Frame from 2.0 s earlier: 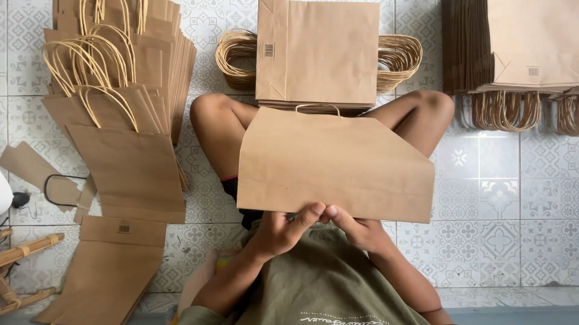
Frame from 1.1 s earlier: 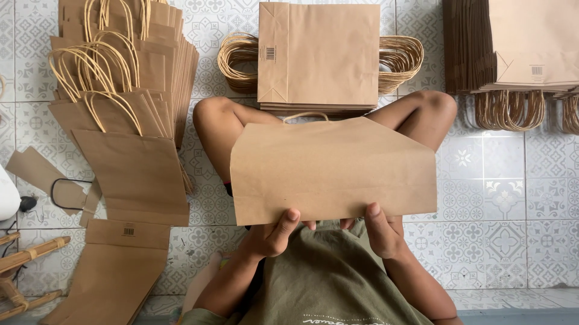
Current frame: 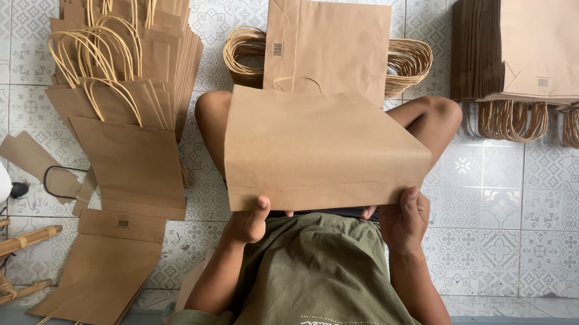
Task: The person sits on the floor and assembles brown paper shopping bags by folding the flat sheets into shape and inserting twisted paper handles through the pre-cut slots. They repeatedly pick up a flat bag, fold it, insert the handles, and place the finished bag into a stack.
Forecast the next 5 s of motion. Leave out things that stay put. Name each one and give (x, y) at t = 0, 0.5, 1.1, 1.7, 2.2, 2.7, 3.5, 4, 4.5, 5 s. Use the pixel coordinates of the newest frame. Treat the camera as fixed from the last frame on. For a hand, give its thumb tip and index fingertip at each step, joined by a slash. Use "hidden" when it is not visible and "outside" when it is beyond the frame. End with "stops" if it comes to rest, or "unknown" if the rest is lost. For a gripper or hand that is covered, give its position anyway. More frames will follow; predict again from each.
brown paper bag with twisted handles: (324, 152) (326, 149) (323, 152) (319, 147) (331, 155) (334, 161) (329, 184) (342, 152) (351, 74) (330, 145)
left hand: (269, 202)/(293, 202) (246, 192)/(245, 210) (271, 205)/(270, 190) (276, 198)/(278, 178) (274, 183)/(272, 171) (263, 176)/(267, 177) (248, 174)/(253, 188) (268, 148)/(227, 114) (313, 168)/(313, 140) (275, 159)/(267, 130)
right hand: (421, 191)/(386, 187) (420, 195)/(388, 194) (387, 195)/(385, 190) (385, 182)/(383, 159) (370, 203)/(374, 186) (388, 188)/(386, 179) (400, 190)/(394, 188) (413, 162)/(406, 161) (363, 150)/(379, 115) (331, 222)/(320, 233)

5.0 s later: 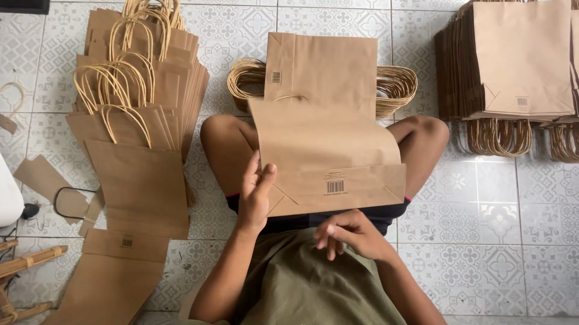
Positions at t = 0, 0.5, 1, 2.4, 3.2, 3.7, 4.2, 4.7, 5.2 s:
brown paper bag with twisted handles: (326, 156) (340, 156) (329, 168) (323, 165) (325, 168) (323, 166) (329, 171) (332, 196) (334, 202)
left hand: (275, 170)/(268, 144) (298, 201)/(289, 169) (289, 200)/(304, 217) (258, 193)/(277, 166) (270, 202)/(276, 174) (273, 186)/(273, 171) (265, 183)/(267, 177) (275, 192)/(275, 181) (277, 197)/(275, 188)
right hand: (329, 229)/(319, 240) (348, 193)/(323, 218) (359, 198)/(333, 220) (419, 206)/(386, 231) (382, 203)/(384, 170) (377, 204)/(377, 186) (383, 192)/(390, 169) (394, 201)/(394, 193) (396, 207)/(397, 202)

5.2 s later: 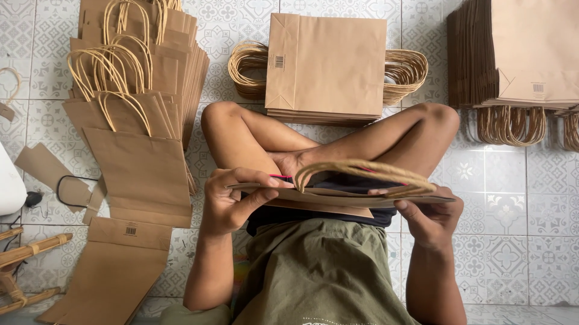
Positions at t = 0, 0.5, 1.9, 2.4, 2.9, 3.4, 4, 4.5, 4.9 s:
brown paper bag with twisted handles: (337, 199) (332, 197) (307, 199) (309, 199) (337, 114) (371, 103) (380, 97) (376, 152) (336, 159)
left hand: (277, 194)/(275, 184) (292, 205)/(288, 201) (308, 209)/(306, 202) (317, 188)/(322, 190) (378, 237)/(336, 148) (304, 160)/(305, 101) (356, 192)/(349, 138) (269, 119)/(266, 98) (275, 145)/(268, 122)
right hand: (401, 204)/(402, 199) (401, 224)/(389, 210) (337, 230)/(317, 207) (329, 225)/(322, 215) (358, 197)/(357, 191) (408, 159)/(410, 169) (399, 149)/(395, 152) (390, 177)/(386, 174) (395, 173)/(388, 168)

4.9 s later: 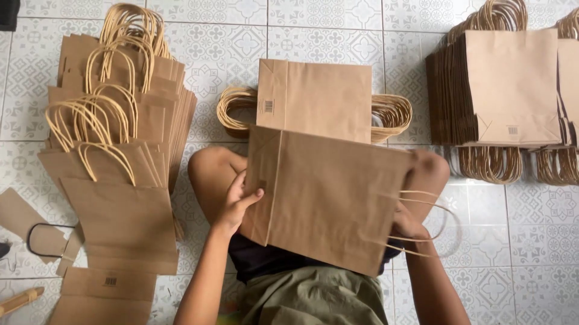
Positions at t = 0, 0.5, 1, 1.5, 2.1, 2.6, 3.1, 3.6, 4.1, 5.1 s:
brown paper bag with twisted handles: (324, 199) (290, 140) (312, 100) stops
left hand: (263, 192)/(255, 167) (242, 146)/(227, 131) (255, 103)/(238, 96) (272, 112)/(256, 99) (271, 114)/(255, 99) (273, 116)/(256, 92) (252, 120)/(249, 106) (256, 132)/(256, 127) (256, 136)/(257, 126) (261, 146)/(259, 125)
right hand: (381, 212)/(375, 206) (412, 136)/(393, 133) (388, 106)/(394, 99) (358, 92)/(378, 109) (400, 49)/(388, 53) (358, 96)/(346, 98) (301, 138)/(295, 124) (265, 156)/(273, 125) (255, 149)/(265, 122) (261, 148)/(266, 122)

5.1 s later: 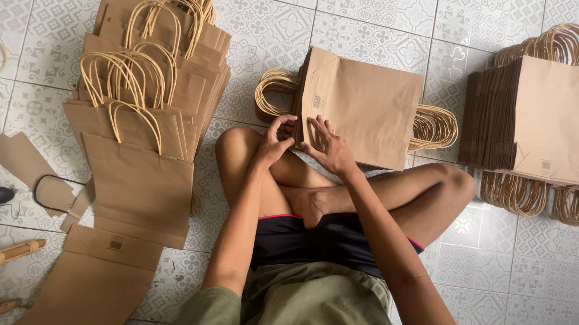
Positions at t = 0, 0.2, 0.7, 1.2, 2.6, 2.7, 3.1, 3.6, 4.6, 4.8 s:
left hand: (295, 141)/(297, 119) (298, 138)/(297, 115) (291, 138)/(293, 115) (296, 136)/(293, 114) (297, 134)/(292, 111) (296, 134)/(292, 111) (293, 132)/(291, 111) (296, 132)/(291, 110) (290, 128)/(288, 110) (289, 127)/(286, 110)

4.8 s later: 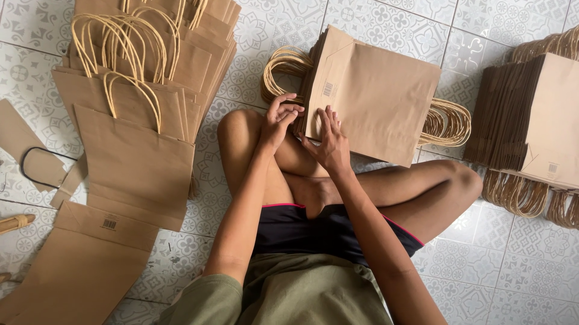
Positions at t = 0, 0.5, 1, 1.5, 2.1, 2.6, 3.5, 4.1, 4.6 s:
left hand: (295, 114)/(294, 96) (291, 112)/(294, 98) (292, 112)/(293, 97) (289, 109)/(291, 98) (289, 110)/(290, 97) (285, 108)/(286, 96) (307, 111)/(298, 89) (324, 79)/(311, 76) (345, 72)/(304, 82)
right hand: (300, 136)/(320, 109) (314, 135)/(326, 108) (306, 135)/(321, 109) (301, 133)/(319, 108) (299, 132)/(318, 106) (306, 129)/(322, 108) (300, 138)/(317, 112) (435, 104)/(435, 114) (412, 93)/(411, 114)

